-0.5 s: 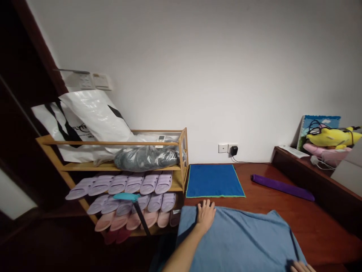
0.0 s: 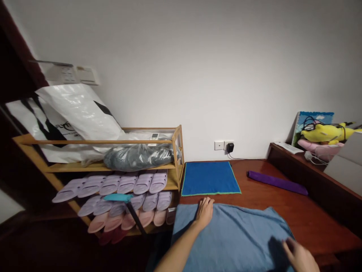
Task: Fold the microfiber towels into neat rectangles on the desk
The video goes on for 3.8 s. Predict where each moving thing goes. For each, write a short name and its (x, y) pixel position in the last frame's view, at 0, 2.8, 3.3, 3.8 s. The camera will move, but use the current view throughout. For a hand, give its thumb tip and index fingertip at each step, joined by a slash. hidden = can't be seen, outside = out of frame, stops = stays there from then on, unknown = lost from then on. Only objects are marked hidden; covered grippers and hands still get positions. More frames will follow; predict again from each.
grey-blue towel with lettering: (233, 239) (229, 227) (226, 221) (226, 222)
left hand: (210, 207)/(215, 202) (178, 199)/(178, 204) (175, 194)/(171, 192) (176, 196)/(177, 192)

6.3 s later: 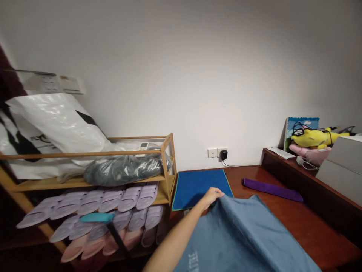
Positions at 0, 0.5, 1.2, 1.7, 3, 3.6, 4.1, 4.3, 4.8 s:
grey-blue towel with lettering: (238, 236) (239, 254) (204, 260) outside (203, 233) (203, 261) (204, 270) (205, 263) (203, 269)
bright blue towel with green trim: (199, 187) (199, 187) (199, 187) (199, 187) (199, 186) (195, 203) (223, 222) stops
left hand: (225, 194)/(223, 197) (198, 186)/(199, 185) (136, 210)/(137, 206) (97, 229)/(106, 225) (191, 225)/(190, 211) (187, 263)/(188, 239) (175, 242)/(178, 228) (177, 238)/(177, 231) (168, 233)/(165, 235)

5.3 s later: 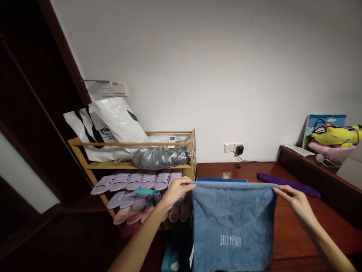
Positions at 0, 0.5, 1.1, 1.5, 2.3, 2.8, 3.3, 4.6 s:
grey-blue towel with lettering: (233, 225) (232, 204) (226, 202) (225, 201) (225, 219) (220, 213) (224, 215) (227, 215)
left hand: (196, 185)/(195, 187) (202, 168)/(200, 171) (205, 169)/(203, 169) (205, 171)/(203, 169) (210, 208)/(209, 197) (211, 195)/(209, 187) (218, 207)/(216, 193) (222, 239)/(219, 219)
right hand: (275, 190)/(275, 190) (266, 173)/(265, 176) (246, 175)/(245, 174) (239, 176)/(239, 173) (238, 209)/(238, 197) (226, 195)/(229, 188) (229, 207)/(233, 195) (238, 236)/(240, 219)

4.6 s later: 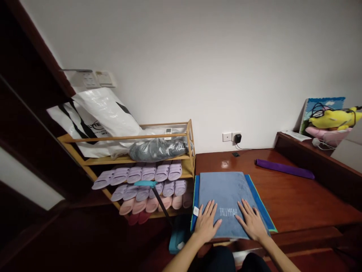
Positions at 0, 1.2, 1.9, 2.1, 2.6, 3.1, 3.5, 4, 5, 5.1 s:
grey-blue towel with lettering: (226, 201) (225, 188) (220, 171) stops
bright blue towel with green trim: (258, 199) (252, 186) (242, 168) (242, 166) (240, 163) (241, 167) stops
purple towel: (285, 168) (285, 168) (285, 168) (285, 168) (285, 168) (285, 168) (275, 166) (272, 185) (244, 211) (244, 214)

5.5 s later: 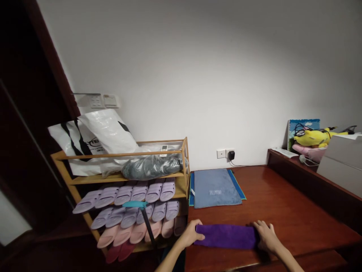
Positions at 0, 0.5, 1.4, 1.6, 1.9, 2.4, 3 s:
purple towel: (228, 236) (236, 229) (245, 230) (241, 224) (226, 216) (223, 219) (226, 217)
left hand: (204, 238)/(202, 230) outside/(220, 255) (239, 245)/(236, 243) (233, 242)/(231, 243) (217, 246)/(214, 245) (217, 242)/(221, 226) (222, 251)/(227, 232)
right hand: (266, 243)/(252, 224) (263, 223)/(257, 214) (254, 219)/(262, 212) (247, 214)/(252, 205) (231, 215)/(231, 204) (231, 239)/(225, 226) (220, 239)/(223, 226)

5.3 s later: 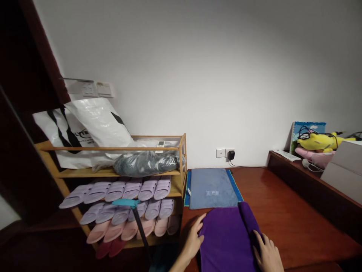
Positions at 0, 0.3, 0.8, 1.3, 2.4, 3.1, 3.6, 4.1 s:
purple towel: (229, 238) (216, 241) (216, 242) (220, 246) (232, 244) (230, 238) (230, 233) (234, 226)
left hand: (201, 241)/(206, 216) (180, 237)/(190, 221) (198, 242)/(200, 224) (203, 244)/(202, 226) (198, 241)/(199, 228) (184, 220)/(183, 220) (182, 213)/(180, 218) (180, 199)/(179, 199)
right hand: (256, 245)/(254, 232) (251, 240)/(248, 227) (244, 246)/(233, 237) (265, 243)/(255, 231) (273, 229)/(270, 218) (284, 227)/(282, 221) (279, 220)/(279, 223) (287, 204)/(289, 208)

